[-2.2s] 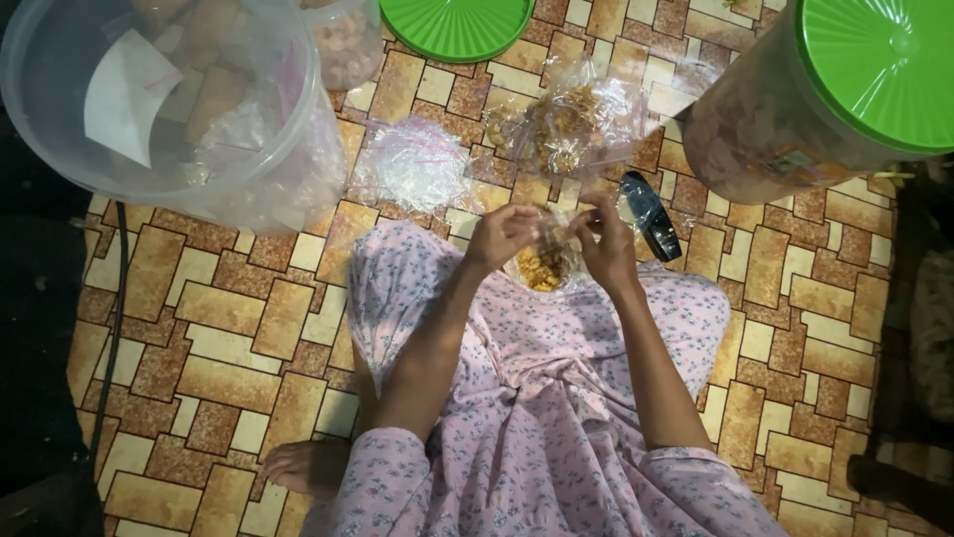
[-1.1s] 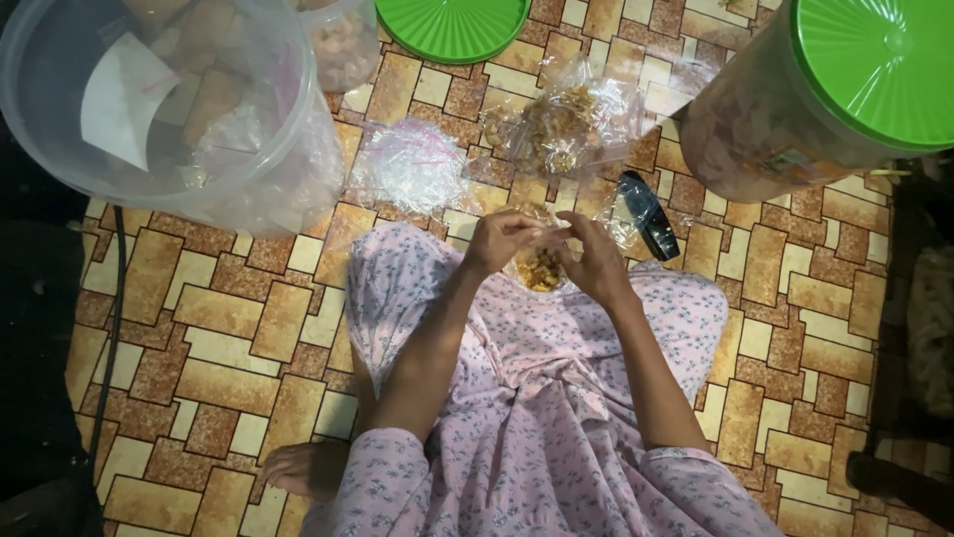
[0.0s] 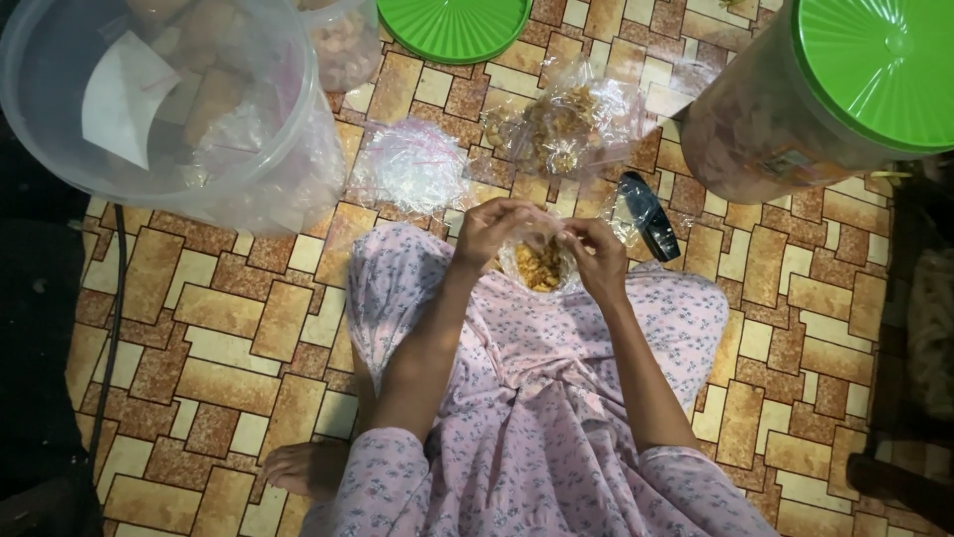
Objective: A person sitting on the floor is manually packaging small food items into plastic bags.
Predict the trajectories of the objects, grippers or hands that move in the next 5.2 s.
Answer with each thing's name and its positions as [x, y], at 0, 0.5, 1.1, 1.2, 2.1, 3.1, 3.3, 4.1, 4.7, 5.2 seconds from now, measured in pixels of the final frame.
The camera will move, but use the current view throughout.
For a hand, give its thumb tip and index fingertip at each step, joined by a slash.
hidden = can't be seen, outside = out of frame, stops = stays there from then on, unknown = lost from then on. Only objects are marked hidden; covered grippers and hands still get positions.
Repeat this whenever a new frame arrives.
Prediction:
small clear zip bag of snacks: [543, 237] [541, 234] [548, 212] [548, 212] [538, 232] [564, 198] [597, 143] hidden hidden hidden
left hand: [531, 212]/[536, 202] [534, 212]/[538, 201] [543, 227]/[539, 202] [538, 227]/[534, 206] [531, 220]/[531, 218] [530, 224]/[527, 209] [525, 219]/[524, 209] [510, 223]/[512, 216] [438, 207]/[431, 188] [431, 205]/[429, 192]
right hand: [560, 236]/[566, 224] [562, 231]/[566, 224] [571, 202]/[568, 203] [575, 203]/[571, 202] [550, 232]/[555, 227] [582, 195]/[581, 201] [627, 128]/[628, 128] [582, 252]/[570, 237] stops

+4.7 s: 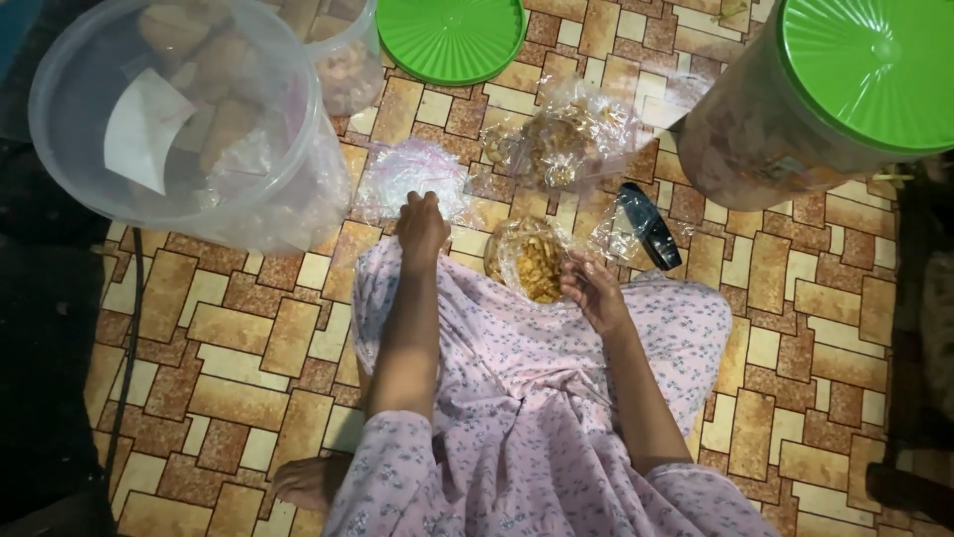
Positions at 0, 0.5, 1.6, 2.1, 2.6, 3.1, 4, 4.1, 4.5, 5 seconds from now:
small empty clear zip bag: hidden hidden hidden [427, 187] [556, 292] [549, 285] [545, 267] [545, 267] [551, 268] [551, 274]
left hand: [441, 224]/[434, 207] [434, 222]/[432, 210] [435, 212]/[430, 197] [432, 176]/[419, 171] [561, 284]/[566, 271] [540, 272]/[549, 263] [530, 254]/[530, 248] [530, 249]/[529, 244] [530, 260]/[527, 256] [543, 272]/[530, 239]
right hand: [586, 266]/[573, 252] [586, 265]/[572, 252] [584, 267]/[571, 254] [583, 266]/[570, 253] [591, 261]/[569, 256] [563, 279]/[561, 270] [568, 270]/[567, 265] [568, 270]/[567, 265] [576, 266]/[576, 262] [570, 269]/[569, 266]

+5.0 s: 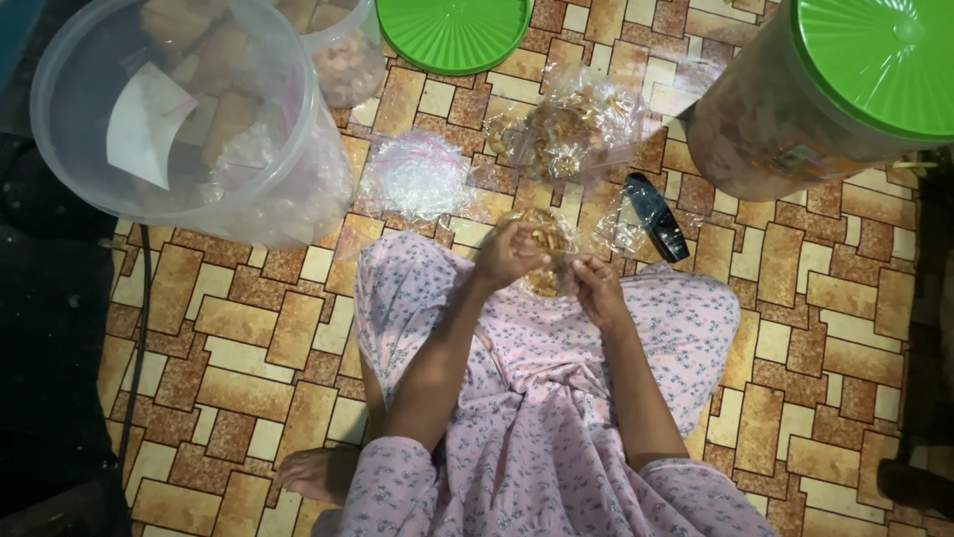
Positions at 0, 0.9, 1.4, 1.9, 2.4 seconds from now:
left hand: [547, 266]/[533, 232] [526, 241]/[528, 231] [556, 266]/[556, 262] [563, 275]/[557, 271] [558, 273]/[552, 274]
right hand: [575, 262]/[574, 258] [560, 271]/[555, 266] [559, 273]/[560, 270] [549, 279]/[553, 280] [548, 277]/[552, 276]

